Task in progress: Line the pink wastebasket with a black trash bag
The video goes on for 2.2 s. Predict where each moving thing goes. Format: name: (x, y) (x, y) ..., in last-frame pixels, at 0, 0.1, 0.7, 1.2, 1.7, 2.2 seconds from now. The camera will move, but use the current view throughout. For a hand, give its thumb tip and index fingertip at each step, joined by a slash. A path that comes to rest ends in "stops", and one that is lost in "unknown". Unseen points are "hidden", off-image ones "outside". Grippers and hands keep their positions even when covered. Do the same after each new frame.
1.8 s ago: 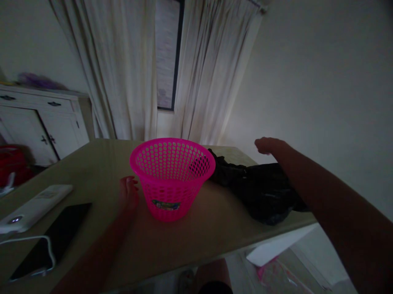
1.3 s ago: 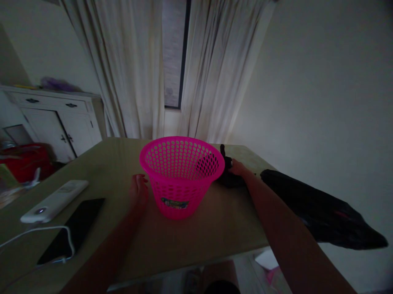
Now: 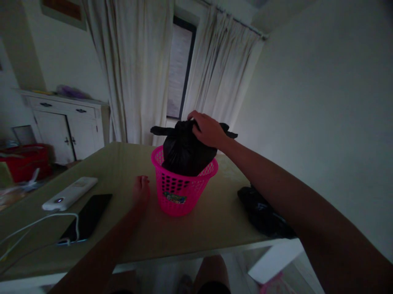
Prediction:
black trash bag: (189, 149) (189, 156) (188, 157) (188, 156) (186, 155) (185, 154)
left hand: (144, 177)/(147, 179) (142, 173)/(145, 175) (175, 150)/(174, 150) (166, 145)/(166, 147) (166, 144)/(161, 144) (157, 139)/(151, 143)
right hand: (195, 127)/(187, 121) (190, 140)/(183, 135) (193, 139)/(184, 136) (196, 141)/(196, 146) (198, 140)/(198, 147) (203, 138)/(203, 144)

